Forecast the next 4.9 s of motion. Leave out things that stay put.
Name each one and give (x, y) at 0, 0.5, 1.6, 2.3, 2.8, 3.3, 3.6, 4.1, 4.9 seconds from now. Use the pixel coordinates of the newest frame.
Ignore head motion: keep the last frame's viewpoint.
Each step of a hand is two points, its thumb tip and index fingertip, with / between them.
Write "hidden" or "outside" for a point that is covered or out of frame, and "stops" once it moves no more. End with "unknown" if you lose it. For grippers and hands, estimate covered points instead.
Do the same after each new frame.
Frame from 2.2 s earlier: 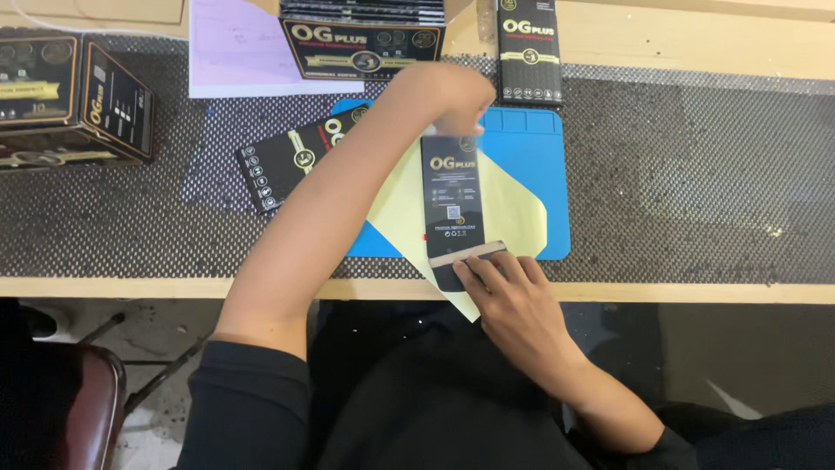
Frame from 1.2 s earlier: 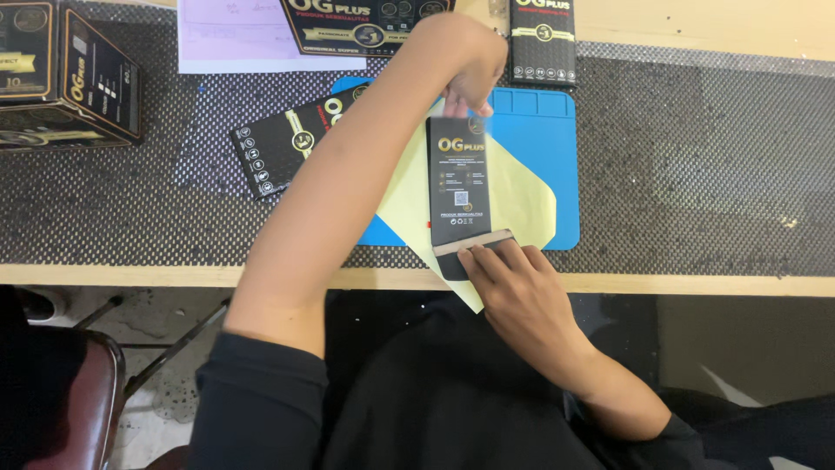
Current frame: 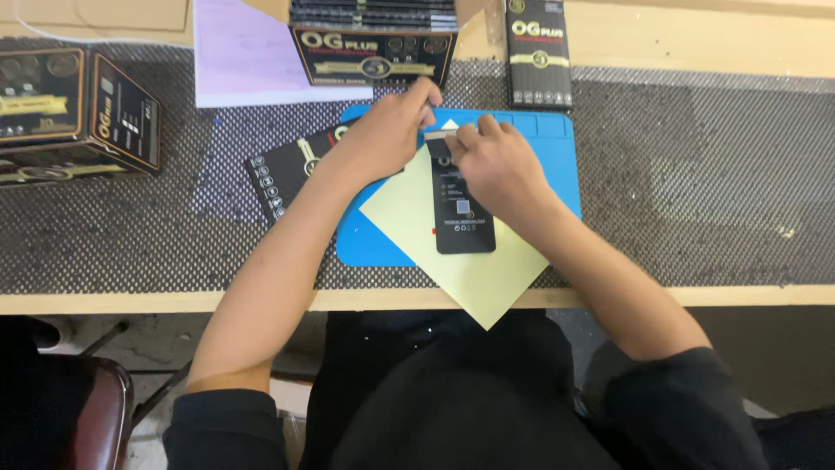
OG Plus printed protective film: (462, 196) (462, 191) (459, 194) (457, 188) (458, 174) (456, 182) (457, 190) stops
black squeegee with beige edge: (453, 140) (524, 110) (486, 231) (488, 230) (482, 208) (467, 184) (457, 170) (446, 132) (581, 147)
left hand: (417, 127)/(436, 114) (441, 149)/(441, 137) (470, 146)/(459, 139) (468, 140)/(459, 143) (481, 127)/(464, 125) (481, 128)/(465, 125) (453, 95)/(441, 112) (423, 112)/(415, 128) (443, 149)/(415, 163)
right hand: (469, 155)/(466, 155) (520, 123)/(514, 87) (488, 261)/(469, 248) (484, 262)/(461, 241) (488, 238)/(456, 219) (481, 207)/(452, 198) (478, 187)/(448, 184) (464, 150)/(441, 146) (464, 158)/(477, 153)

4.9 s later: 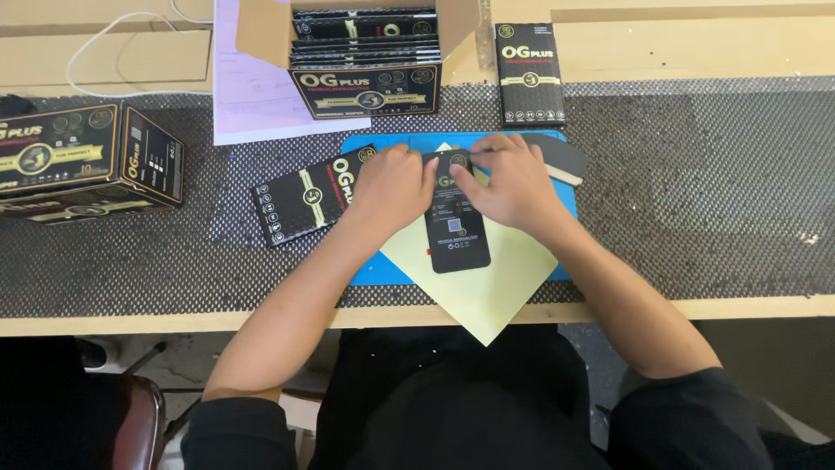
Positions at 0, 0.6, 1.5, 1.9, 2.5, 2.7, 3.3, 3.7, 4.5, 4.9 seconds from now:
phone display panel with orange flex cable: (455, 213) (421, 178) (497, 69) (500, 72) (483, 81) (482, 80) (590, 20) (612, 9) (517, 58) (505, 72)
left hand: (436, 171)/(412, 185) (404, 130)/(410, 160) (488, 194)/(488, 199) (471, 189)/(499, 209) (484, 199)/(491, 200) (488, 201)/(491, 198) (500, 211)/(521, 198) (514, 246)/(517, 212) (512, 291)/(511, 270) (512, 273)/(508, 238)
right hand: (457, 179)/(472, 173) (462, 162)/(458, 130) (507, 135)/(500, 127) (513, 134)/(507, 124) (501, 137)/(493, 125) (500, 140)/(490, 127) (591, 92)/(577, 79) (614, 69)/(598, 58) (530, 108)/(518, 101) (522, 122)/(510, 116)

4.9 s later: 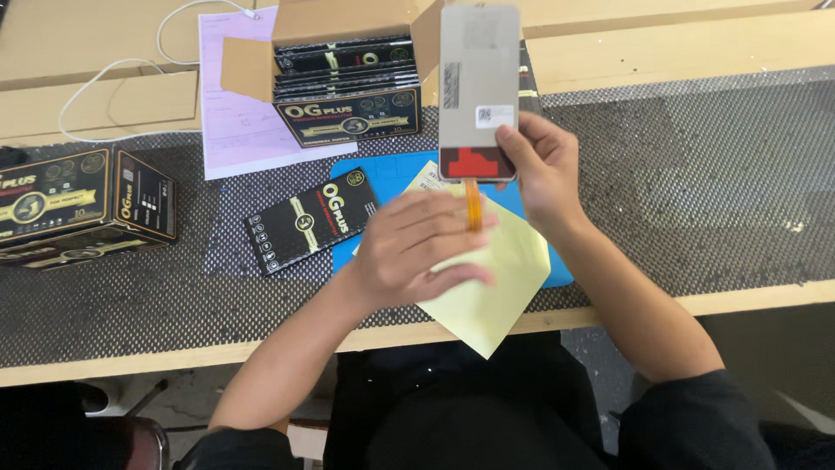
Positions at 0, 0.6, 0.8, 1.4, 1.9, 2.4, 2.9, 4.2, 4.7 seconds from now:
phone display panel with orange flex cable: (479, 93) (445, 184) (450, 187) (450, 189) (472, 183) (458, 145) (442, 156) (445, 146) (430, 144)
left hand: (501, 284)/(494, 251) (454, 216)/(456, 220) (452, 211)/(451, 217) (458, 205)/(452, 211) (463, 209)/(452, 175) (405, 159)/(401, 154) (393, 152)/(373, 178) (411, 174)/(369, 166) (350, 114)/(360, 131)
right hand: (502, 137)/(490, 132) (479, 181)/(466, 216) (485, 181)/(477, 224) (447, 224)/(452, 213) (502, 214)/(494, 192) (513, 132)/(519, 141) (500, 140)/(509, 153) (515, 148)/(549, 120) (504, 152)/(500, 125)

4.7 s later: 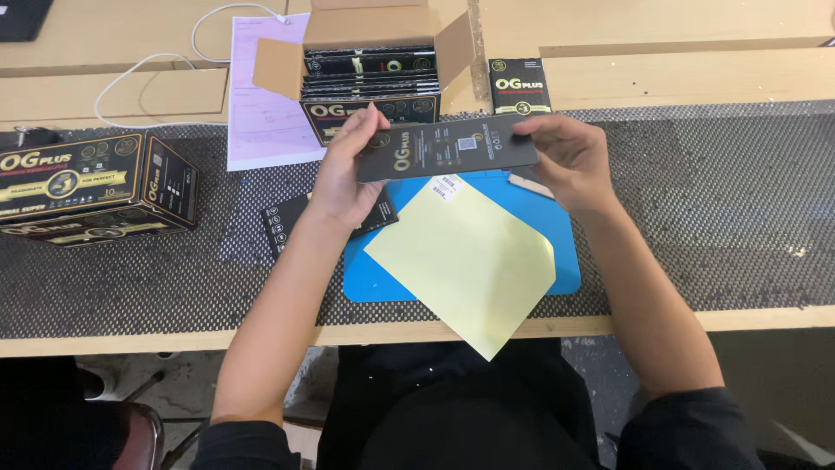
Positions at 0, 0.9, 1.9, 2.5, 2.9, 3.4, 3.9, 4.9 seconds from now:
phone display panel with orange flex cable: (447, 148) (444, 149) (491, 178) (463, 161) (449, 117) (424, 107) (420, 117) (410, 110)
OG Plus printed protective film: (447, 148) (444, 149) (491, 178) hidden hidden hidden hidden hidden
yellow sticker backing sheet: (463, 262) (463, 262) (463, 262) (463, 262) (463, 262) (463, 262) (467, 267) (504, 203)
left hand: (374, 115)/(382, 132) (369, 119)/(387, 140) (470, 216)/(470, 195) (442, 177)/(438, 186) (457, 186)/(452, 159) (427, 158)/(413, 127) (433, 162)/(420, 134) (429, 162)/(416, 128)
right hand: (518, 160)/(515, 134) (502, 161)/(509, 151) (485, 187)/(484, 158) (455, 202)/(482, 202) (452, 207)/(451, 200) (471, 194)/(470, 177) (472, 201)/(466, 175) (475, 173)/(473, 160)

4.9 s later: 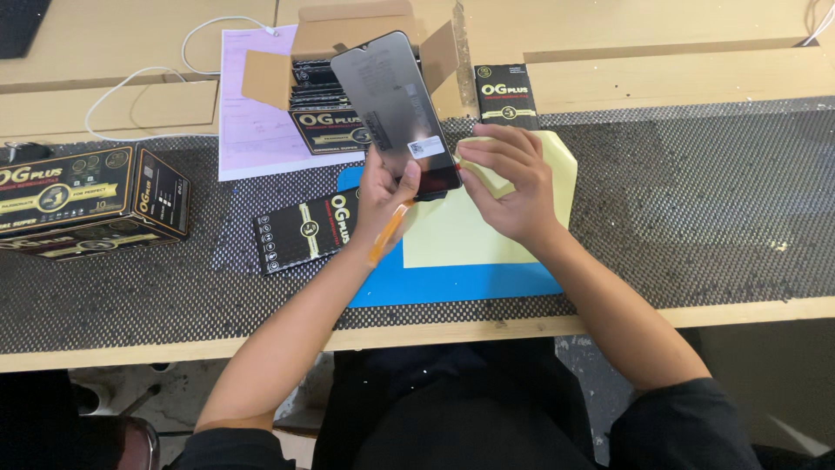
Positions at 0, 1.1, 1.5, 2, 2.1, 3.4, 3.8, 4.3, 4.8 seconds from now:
phone display panel with orange flex cable: (395, 115) (394, 111) (389, 112) (365, 100) (365, 98) (467, 145) (451, 138) (473, 150) (499, 131)
yellow sticker backing sheet: (485, 202) (478, 207) (479, 204) (462, 218) (464, 218) (464, 227) stops
small white barcode sticker: hidden hidden hidden (451, 172) (452, 174) (466, 160) (459, 153) (477, 165) (507, 138)
left hand: (416, 165)/(402, 132) (409, 161)/(403, 132) (410, 161)/(389, 128) (384, 146)/(369, 122) (384, 146)/(368, 122) (450, 196)/(450, 174) (447, 190)/(444, 157) (464, 202)/(459, 174) (386, 259)/(362, 187)
right hand: (461, 176)/(458, 163) (454, 176)/(459, 168) (453, 178)/(456, 174) (460, 185)/(469, 187) (462, 188)/(470, 188) (469, 164)/(482, 155) (481, 154)/(488, 134) (460, 181)/(475, 149) (523, 142)/(555, 85)

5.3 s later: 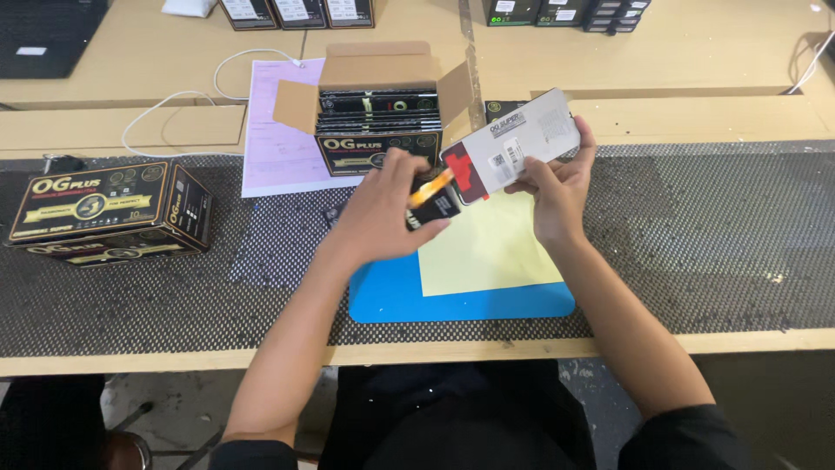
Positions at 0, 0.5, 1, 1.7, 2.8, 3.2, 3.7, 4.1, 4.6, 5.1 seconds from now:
phone display panel with orange flex cable: (510, 146) (489, 159) hidden hidden hidden hidden hidden hidden hidden hidden
black OG Plus sleeve: (395, 217) (407, 205) (417, 211) (383, 96) hidden hidden hidden hidden hidden hidden
black OG Plus sleeve: (506, 114) (506, 114) (506, 114) (506, 114) (558, 110) (513, 124) (464, 182) (442, 181) (448, 177) (415, 194)
phone display panel with orange flex cable: hidden hidden hidden hidden hidden hidden hidden hidden (501, 165) (532, 179)
left hand: (443, 238)/(428, 180) (463, 225)/(434, 161) (447, 232)/(439, 162) (365, 104)/(389, 79) (446, 253)/(449, 221) (452, 220)/(454, 180) (478, 248)/(453, 159) (449, 228)/(451, 160) (453, 226)/(450, 162) (461, 242)/(454, 203)
right hand: (533, 172)/(580, 128) (499, 183)/(544, 137) (457, 215)/(460, 189) (513, 172)/(516, 146) (561, 152)/(583, 131) (497, 179)/(512, 169) (447, 255)/(459, 232) (522, 170)/(498, 172) (491, 178)/(499, 195) (563, 144)/(554, 141)

